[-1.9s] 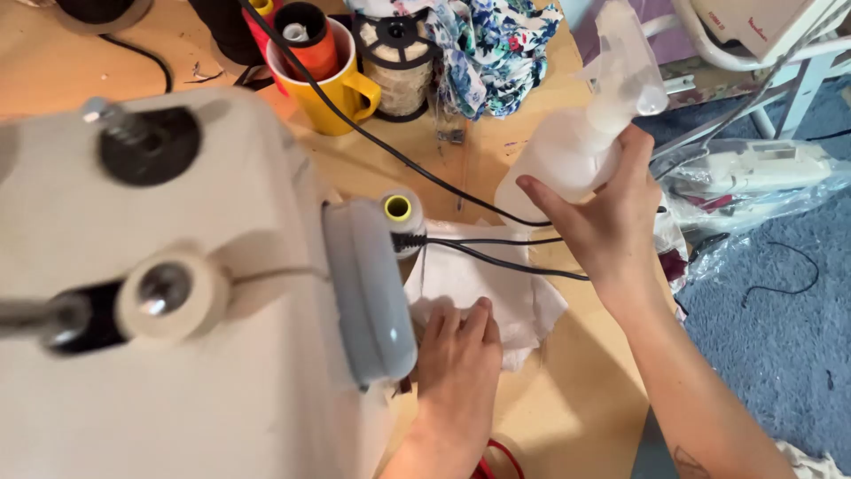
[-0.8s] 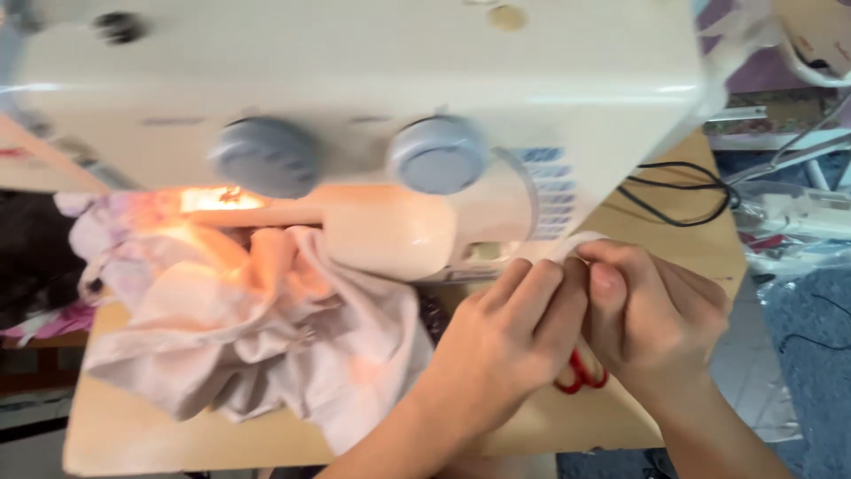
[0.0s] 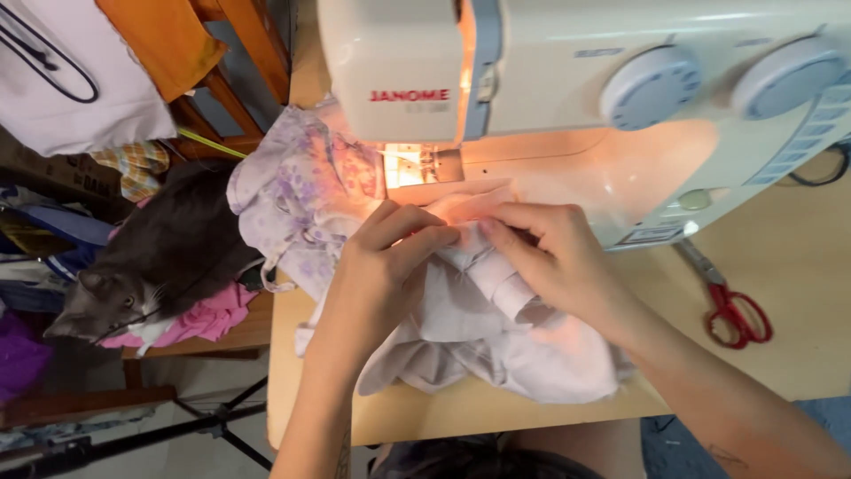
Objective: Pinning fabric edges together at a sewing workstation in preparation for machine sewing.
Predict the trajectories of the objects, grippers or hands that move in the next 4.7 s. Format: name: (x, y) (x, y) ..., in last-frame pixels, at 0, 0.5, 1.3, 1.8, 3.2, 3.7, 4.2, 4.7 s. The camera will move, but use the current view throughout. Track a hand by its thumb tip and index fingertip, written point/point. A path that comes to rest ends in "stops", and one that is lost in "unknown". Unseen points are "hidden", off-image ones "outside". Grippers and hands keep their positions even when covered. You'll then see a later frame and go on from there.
white patterned fabric piece: (489, 259) (443, 264) (459, 248) (427, 236) (382, 245) (410, 243) stops
white patterned fabric piece: hidden hidden hidden (561, 258) (554, 296) (571, 265) stops
left hand: (411, 245)/(454, 236) (382, 259)/(405, 205) (389, 238)/(385, 199) (300, 194)/(293, 197) (244, 197)/(232, 207) (215, 182)/(206, 189) (220, 187)/(216, 176) (220, 188)/(215, 193)
right hand: (485, 224)/(464, 218) (456, 250)/(471, 196) (533, 204)/(552, 219) (608, 216)/(610, 218) (509, 213)/(488, 180) (587, 177)/(550, 169) (574, 220)/(606, 205) (578, 197)/(575, 202)

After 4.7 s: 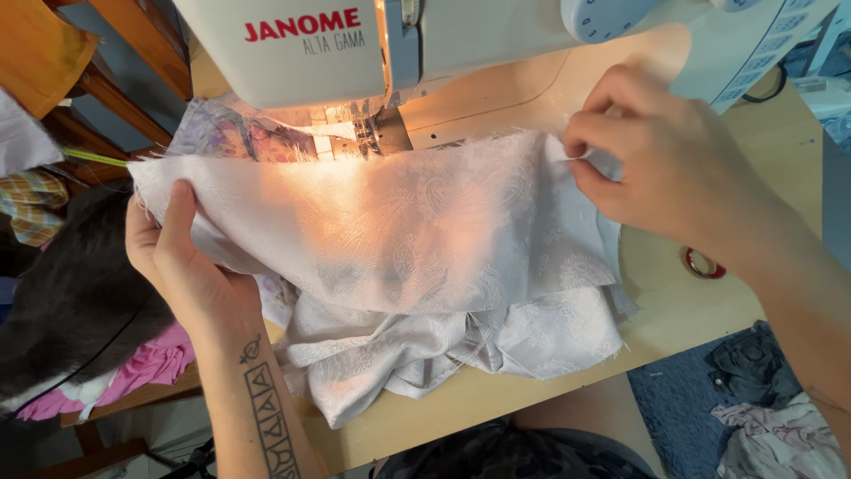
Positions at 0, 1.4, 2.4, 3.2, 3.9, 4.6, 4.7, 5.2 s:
white patterned fabric piece: (406, 226) (412, 226) (394, 263) (389, 232) (364, 250) (421, 289) (426, 282) (406, 287)
white patterned fabric piece: (588, 226) (588, 226) (588, 226) (491, 196) (466, 208) (690, 218) stops
left hand: (187, 190)/(182, 197) (270, 200)/(247, 170) (353, 261)/(363, 202) (428, 207)/(411, 191) (367, 233)/(385, 232) (363, 243)/(383, 214) (348, 235)/(357, 237) (255, 206)/(281, 204)
right hand: (584, 152)/(582, 158) (570, 149)/(566, 143) (371, 200)/(340, 194) (534, 167)/(524, 172) (491, 166)/(498, 160) (423, 220)/(418, 204) (408, 221)/(398, 200) (358, 207)/(365, 212)

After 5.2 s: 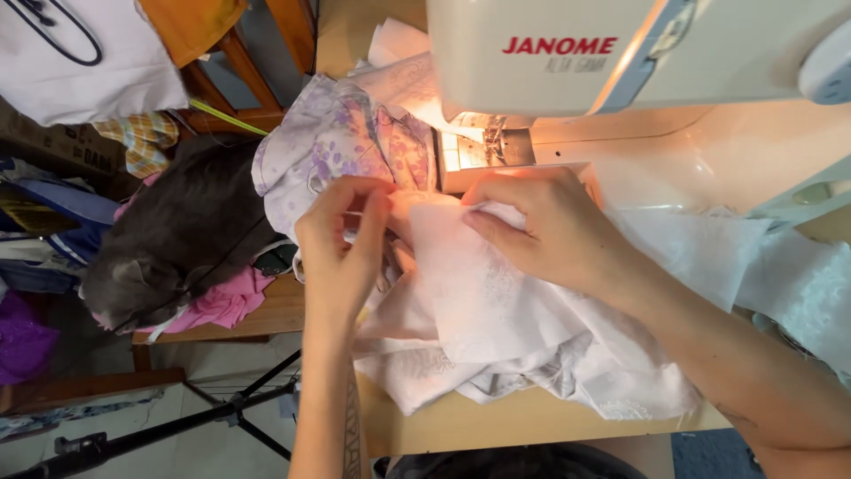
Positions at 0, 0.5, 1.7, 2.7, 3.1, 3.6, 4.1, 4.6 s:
white patterned fabric piece: (499, 299) (507, 304) (610, 279) (589, 292) (574, 322) (628, 251) (618, 221) (648, 254)
large white satin garment: (499, 366) (489, 377) (491, 342) (496, 359) (493, 379) (511, 346) (528, 338) (540, 327)
left hand: (375, 195)/(395, 197) (433, 214)/(431, 227) (441, 185)/(424, 200) (493, 207)/(452, 233) (535, 274)/(545, 211) (524, 241)/(523, 263) (458, 259)/(488, 224) (520, 243)/(495, 245)
right hand: (468, 215)/(473, 220) (469, 238)/(472, 241) (610, 209)/(627, 217) (578, 226)/(575, 220) (569, 248)/(543, 256) (653, 134)/(649, 148) (673, 149)/(683, 159) (718, 195)/(707, 199)

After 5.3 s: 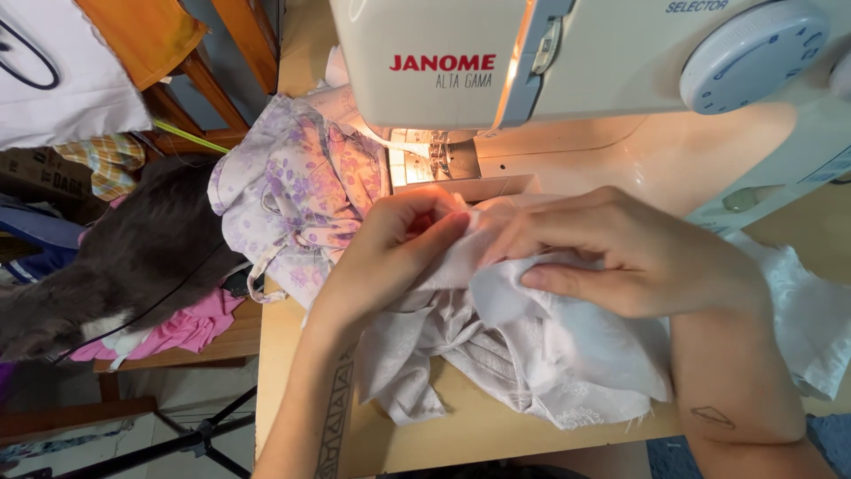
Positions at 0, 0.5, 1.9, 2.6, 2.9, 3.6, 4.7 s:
white patterned fabric piece: (572, 326) (553, 304) (488, 307) (490, 308) (491, 328) (575, 246) (551, 295)
large white satin garment: (479, 339) (474, 352) (521, 379) (517, 380) (530, 393) (483, 331) (476, 349)
left hand: (466, 213)/(448, 247) (498, 233)/(497, 239) (439, 233)/(444, 205) (451, 209)/(432, 240) (476, 223)/(463, 217) (397, 212)/(376, 240) (418, 221)/(376, 232)
right hand: (524, 276)/(492, 277) (502, 250)/(508, 253) (473, 244)/(475, 237) (489, 242)/(501, 242) (480, 256)/(490, 261) (617, 164)/(632, 151) (571, 251)/(566, 241)

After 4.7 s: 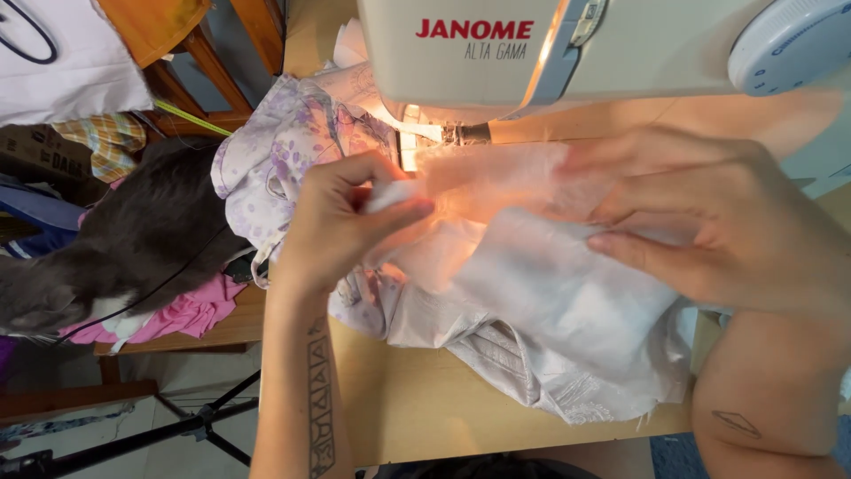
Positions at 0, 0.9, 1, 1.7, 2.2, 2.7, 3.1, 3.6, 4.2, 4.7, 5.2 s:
white patterned fabric piece: (572, 286) (530, 294) (529, 293) (521, 296) (514, 288) (520, 293) (519, 293) (519, 293) (517, 290) (513, 289) (511, 301)
large white satin garment: (492, 339) (493, 359) (492, 358) (490, 357) (489, 354) (489, 356) (488, 356) (488, 356) (486, 357) (477, 352) (475, 352)
left hand: (432, 206)/(389, 216) (458, 228)/(446, 175) (453, 235)/(443, 168) (458, 209)/(448, 201) (443, 206)/(440, 219) (455, 219)/(450, 225) (452, 237)/(441, 240) (442, 238)/(421, 238) (411, 235)/(401, 221) (430, 187)/(399, 195) (429, 242)/(438, 232)
right hand: (594, 240)/(590, 229) (491, 230)/(498, 234) (508, 228)/(524, 229) (495, 234)/(520, 236) (488, 228)/(537, 225) (511, 227)/(497, 237) (504, 235)/(499, 240) (519, 232)/(528, 244) (506, 227)/(527, 229) (513, 255)/(520, 217) (498, 225)/(499, 232)

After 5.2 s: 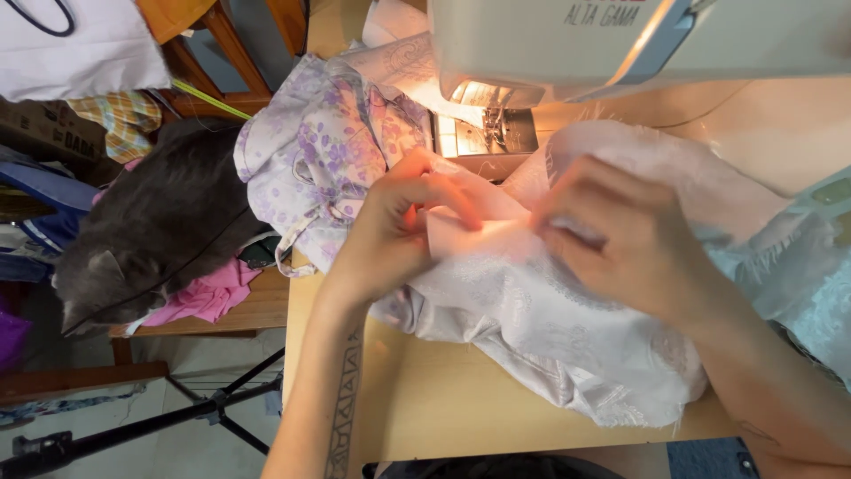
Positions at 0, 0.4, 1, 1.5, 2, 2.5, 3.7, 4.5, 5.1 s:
white patterned fabric piece: (552, 299) (543, 290) (531, 301) (531, 303) (531, 298) (532, 299) (531, 305) (525, 279) (527, 288)
large white satin garment: (512, 353) (512, 340) (502, 334) (502, 336) (503, 337) (503, 338) (509, 344) (512, 351) (522, 363)
left hand: (463, 235)/(476, 224) (465, 222)/(458, 240) (474, 223)/(458, 244) (474, 223)/(461, 240) (446, 232)/(443, 227) (454, 239)/(448, 214) (449, 245)/(426, 202) (469, 205)/(488, 181) (465, 205)/(436, 140)
right hand: (540, 218)/(541, 227) (548, 225)/(568, 258) (516, 233)/(482, 222) (513, 228)/(488, 233) (525, 227)/(509, 232) (540, 223)/(498, 225) (525, 229)/(499, 238) (489, 219)/(521, 227) (483, 217)/(521, 237)

